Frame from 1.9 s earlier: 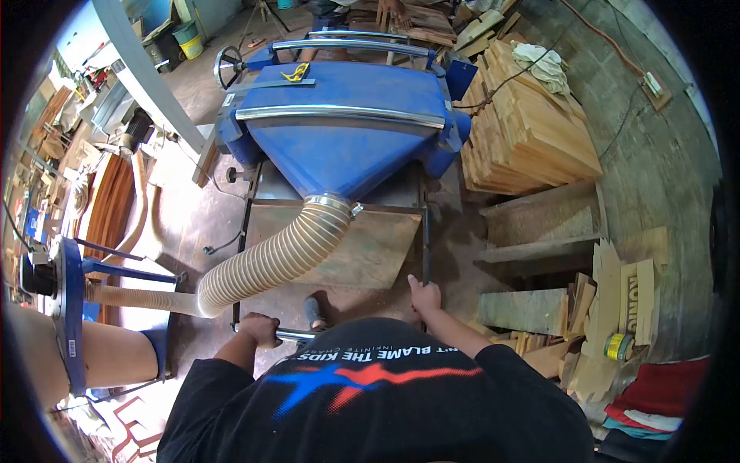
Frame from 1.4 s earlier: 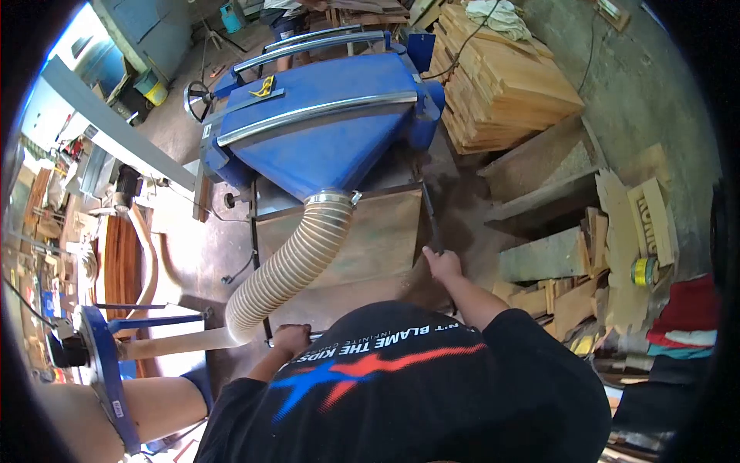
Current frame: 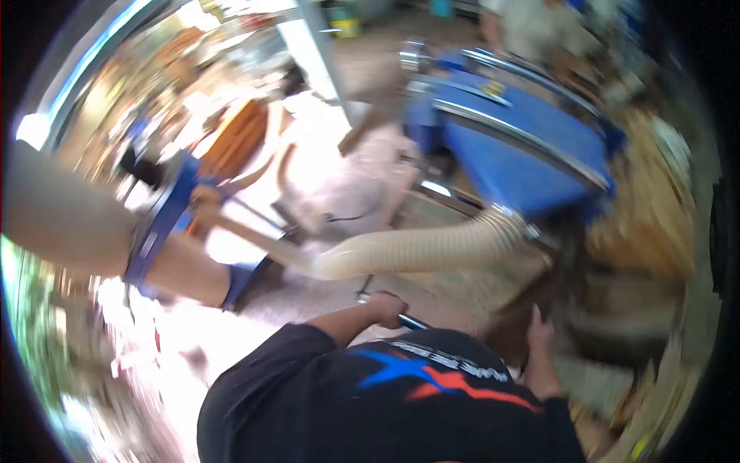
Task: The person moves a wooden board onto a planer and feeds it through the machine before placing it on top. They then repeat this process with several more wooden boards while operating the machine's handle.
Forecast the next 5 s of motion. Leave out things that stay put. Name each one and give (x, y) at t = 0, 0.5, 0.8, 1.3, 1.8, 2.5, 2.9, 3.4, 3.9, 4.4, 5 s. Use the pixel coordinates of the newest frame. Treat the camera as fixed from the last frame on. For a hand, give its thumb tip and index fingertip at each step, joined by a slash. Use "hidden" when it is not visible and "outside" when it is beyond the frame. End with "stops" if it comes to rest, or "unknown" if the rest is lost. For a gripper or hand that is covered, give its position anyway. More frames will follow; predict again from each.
pale wooden board: hidden hidden (478, 198) (478, 198) (499, 215) (496, 232) (492, 256) (540, 300) (608, 269) (604, 171) (598, 159)
left hand: (397, 326)/(397, 316) (423, 255)/(420, 249) (420, 250)/(408, 259) (430, 266)/(426, 270) (427, 259)/(428, 249) (430, 250)/(430, 251) (428, 270)/(427, 271) (483, 305)/(470, 291) (556, 266)/(548, 257) (537, 165)/(535, 163) (444, 304)/(437, 301)
right hand: (537, 306)/(546, 313) (536, 305)/(544, 313) (537, 307)/(538, 317) (546, 283)/(564, 284) (536, 243)/(538, 256) (528, 253)/(527, 269) (522, 282)/(521, 299) (536, 362)/(529, 368) (614, 334)/(600, 332) (633, 202)/(628, 216) (639, 186)/(637, 205)

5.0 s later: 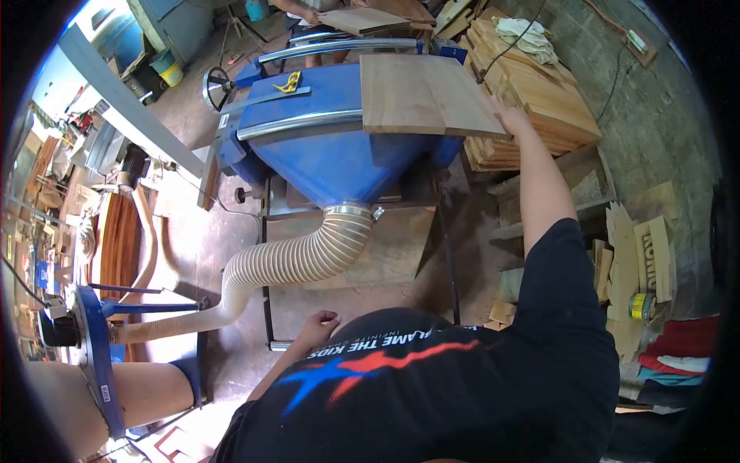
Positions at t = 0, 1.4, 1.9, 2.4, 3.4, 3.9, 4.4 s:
wooden board with dark knots: hidden (298, 213) (298, 213) (320, 215) (442, 277) (481, 202) (443, 118)
left hand: (340, 318)/(335, 316) (294, 278)/(302, 276) (295, 272)/(298, 269) (287, 279)/(290, 275) (377, 300)/(366, 283) (398, 246)/(388, 218) (393, 166)/(356, 138)
right hand: (491, 97)/(499, 114) (412, 236)/(418, 240) (397, 222)/(402, 223) (398, 220)/(404, 228) (477, 323)/(469, 330) (552, 257)/(535, 249) (553, 128)/(530, 137)

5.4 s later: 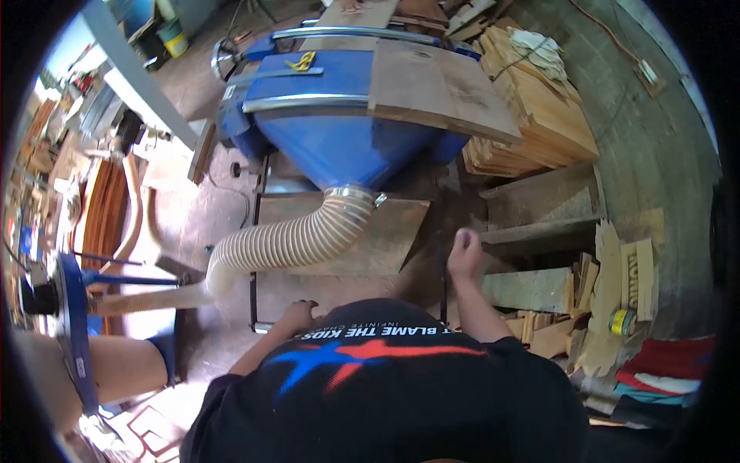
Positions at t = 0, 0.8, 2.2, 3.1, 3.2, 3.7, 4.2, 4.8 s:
plain brown wooden board: hidden hidden (333, 202) (339, 228) (349, 248) (429, 264) (485, 201) (449, 104)
left hand: (327, 316)/(317, 305) (313, 302)/(305, 301) (285, 253)/(276, 244) (280, 270)/(276, 261) (293, 276)/(290, 267) (368, 292)/(353, 278) (414, 241)/(411, 228) (384, 135)/(359, 112)
right hand: (464, 232)/(467, 230) (433, 278)/(445, 275) (379, 217)/(389, 223) (383, 240)/(394, 255) (397, 257)/(409, 266) (449, 332)/(454, 331) (546, 303)/(531, 293) (525, 175)/(534, 163)

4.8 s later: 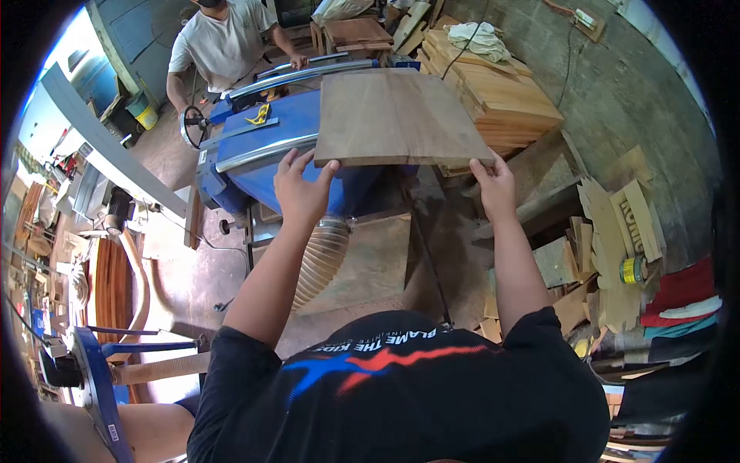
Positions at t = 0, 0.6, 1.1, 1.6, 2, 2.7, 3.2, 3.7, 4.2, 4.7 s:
plain brown wooden board: (395, 118) (375, 103) stops
two-tone wooden board: hidden hidden (285, 226) (304, 238) (311, 239) (312, 243) (320, 258) (413, 268) (461, 187) (403, 112)
left hand: (332, 164)/(308, 150) (350, 316)/(349, 311) (296, 283)/(293, 278) (280, 268)/(260, 262) (272, 272)/(257, 266) (269, 285)/(265, 283) (269, 299)/(269, 298) (360, 313)/(349, 305) (391, 246)/(380, 238) (356, 166)/(327, 141)
right hand: (474, 160)/(482, 146) (410, 244)/(415, 239) (379, 219)/(382, 222) (365, 215)/(372, 226) (366, 220)/(371, 226) (362, 238)/(373, 248) (361, 246)/(379, 255) (453, 316)/(458, 325) (544, 258)/(527, 246) (515, 125)/(505, 126)

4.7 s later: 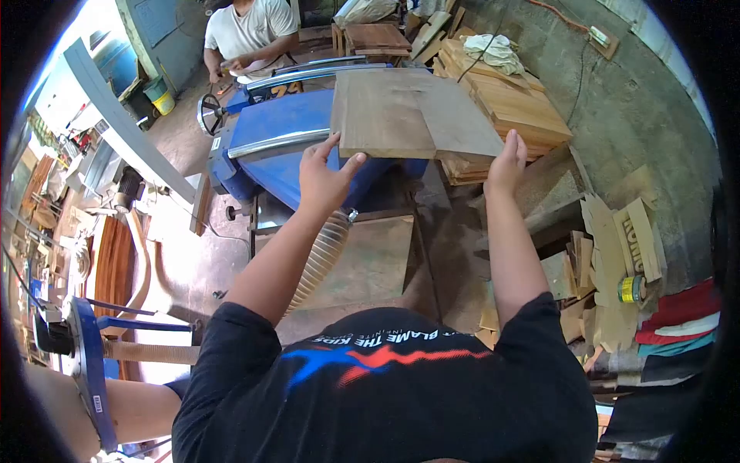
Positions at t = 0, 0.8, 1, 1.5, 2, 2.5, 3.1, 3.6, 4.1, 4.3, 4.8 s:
two-tone wooden board: (410, 113) (387, 91) (387, 91) (387, 91) (387, 91) (387, 91) (387, 91) hidden hidden hidden hidden
left hand: (359, 158)/(334, 134) (303, 353)/(297, 341) (298, 355)/(297, 343) (292, 354)/(291, 348) (293, 355)/(292, 348) stops
right hand: (514, 130)/(506, 132) (424, 302)/(440, 295) (416, 293)/(434, 286) (423, 288)/(429, 292) stops

